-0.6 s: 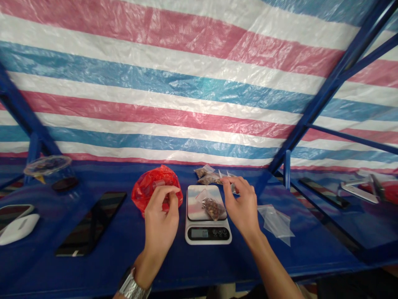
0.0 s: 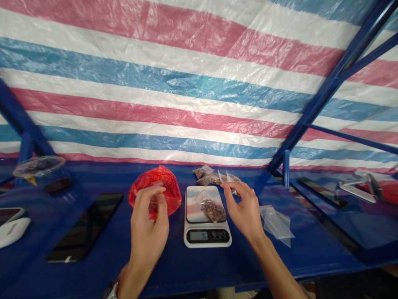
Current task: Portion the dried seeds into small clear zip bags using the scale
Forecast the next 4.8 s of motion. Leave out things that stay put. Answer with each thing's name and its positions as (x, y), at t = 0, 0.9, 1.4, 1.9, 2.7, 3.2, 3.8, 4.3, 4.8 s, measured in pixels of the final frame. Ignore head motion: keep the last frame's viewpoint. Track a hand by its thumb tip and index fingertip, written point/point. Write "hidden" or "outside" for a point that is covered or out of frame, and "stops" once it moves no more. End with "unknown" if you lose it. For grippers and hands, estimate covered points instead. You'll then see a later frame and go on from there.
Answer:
small clear zip bag of seeds: (211, 208) (208, 196) (185, 193) (168, 186) (171, 186) (179, 196) (205, 201) stops
left hand: (163, 195)/(165, 191) (172, 197)/(171, 192) (172, 192)/(180, 188) (160, 209)/(155, 199) (158, 214)/(154, 202) (171, 201)/(174, 188) (175, 199)/(176, 193) (181, 209)/(184, 207) (181, 211)/(184, 208)
right hand: (226, 186)/(221, 188) (204, 200)/(204, 186) (184, 197)/(181, 182) (168, 188)/(159, 182) (171, 188)/(162, 180) (175, 202)/(178, 183) (217, 187)/(215, 179) (229, 186)/(223, 184) (223, 188)/(216, 185)

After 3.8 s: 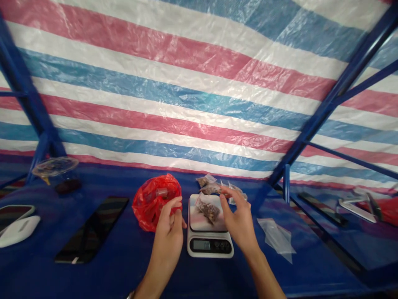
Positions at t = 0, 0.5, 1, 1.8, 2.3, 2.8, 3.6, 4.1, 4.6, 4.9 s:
small clear zip bag of seeds: (208, 210) (208, 210) (208, 210) (128, 209) (124, 219) (123, 216) (120, 211) (129, 207) (137, 207) (148, 208)
red plastic bag of seeds: (156, 202) (156, 202) (156, 202) (156, 202) (157, 205) (161, 204) (161, 208) (164, 208) (160, 207) (160, 207)
small clear scoop cup: (162, 193) (162, 193) (162, 193) (162, 193) (162, 193) (169, 199) (168, 207) (167, 205) (160, 196) (154, 203)
left hand: (182, 207)/(182, 201) (187, 217)/(189, 214) (187, 218)/(190, 216) (145, 197)/(144, 205) (145, 211)/(135, 217) (143, 203)/(130, 212) (139, 212)/(128, 213) (146, 208)/(137, 208) (147, 200)/(146, 195) (152, 205)/(154, 198)
right hand: (221, 197)/(219, 189) (233, 197)/(227, 194) (226, 198)/(220, 195) (170, 207)/(167, 193) (147, 238)/(132, 230) (145, 215)/(136, 217) (175, 208)/(163, 201) (172, 208)/(162, 202) (165, 201)/(156, 191) (163, 207)/(144, 198)

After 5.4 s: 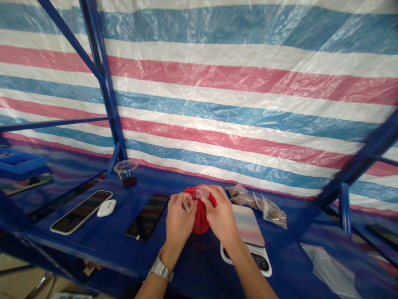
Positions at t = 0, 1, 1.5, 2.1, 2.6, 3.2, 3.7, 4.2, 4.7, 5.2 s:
small clear zip bag of seeds: (187, 203) (239, 216) (244, 222) (244, 222) (243, 221) (216, 210) (206, 208) (214, 207) (244, 223) (245, 222)
left hand: (192, 200)/(191, 201) (227, 218)/(217, 189) (222, 211)/(224, 205) (220, 212)/(225, 210) (223, 218)/(231, 217) (214, 209)/(212, 205) (210, 207)/(212, 208) (210, 209)/(207, 199) (219, 213)/(218, 201) (221, 215)/(221, 207)
right hand: (205, 198)/(199, 188) (246, 202)/(242, 205) (265, 202)/(258, 202) (263, 201)/(255, 201) (250, 209)/(248, 210) (217, 195)/(215, 187) (207, 196)/(204, 192) (215, 199)/(216, 194) (247, 205)/(246, 199) (268, 207)/(262, 205)

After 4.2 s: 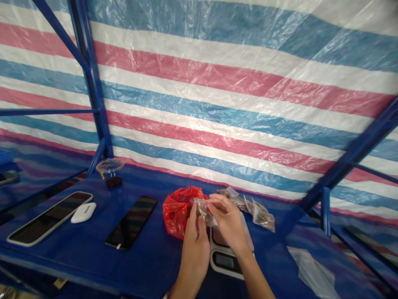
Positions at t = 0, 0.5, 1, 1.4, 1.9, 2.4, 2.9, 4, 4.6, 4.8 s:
small clear zip bag of seeds: (205, 213) (235, 230) (236, 228) (236, 228) (237, 229) (231, 230) (223, 224) (232, 225) (221, 221) (215, 221)
left hand: (201, 215)/(198, 203) (209, 220)/(209, 205) (212, 222)/(212, 213) (209, 224)/(210, 215) (211, 226)/(214, 218) (222, 219)/(223, 212) (217, 212)/(217, 209) (225, 212)/(222, 210) (214, 209)/(213, 207) (209, 209)/(210, 207)
right hand: (207, 204)/(208, 198) (239, 210)/(237, 204) (258, 212)/(252, 209) (250, 211)/(244, 208) (241, 211)/(239, 215) (234, 208)/(228, 214) (223, 208)/(218, 212) (234, 210)/(228, 212) (223, 208)/(220, 210) (219, 208)/(217, 210)

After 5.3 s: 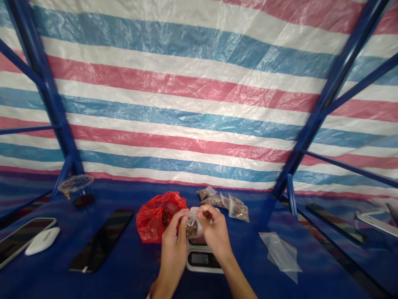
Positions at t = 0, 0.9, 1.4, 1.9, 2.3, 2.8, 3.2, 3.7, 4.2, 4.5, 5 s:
small clear zip bag of seeds: (193, 224) (191, 227) (200, 231) (252, 209) stops
empty clear zip bag: (283, 257) (283, 257) (283, 257) (283, 257) (283, 257) (247, 249) (203, 257) (194, 247) (141, 222) (147, 218) (132, 211)
left hand: (186, 217)/(189, 213) (190, 219)/(191, 217) (192, 225)/(194, 219) (181, 229)/(187, 220) (180, 233)/(186, 227) (218, 243)/(213, 225) (215, 235)/(217, 229) (203, 238)/(207, 231) (149, 219)/(152, 215) (159, 221)/(151, 217) (142, 215)/(137, 206)
right hand: (197, 212)/(196, 215) (195, 214)/(191, 216) (204, 218)/(201, 221) (253, 207)/(250, 205) (280, 231)/(273, 222) (251, 232)/(249, 233) (209, 241)/(210, 242) (201, 228)/(201, 232) (185, 226)/(178, 229) (171, 208)/(173, 206) (177, 218)/(170, 210)

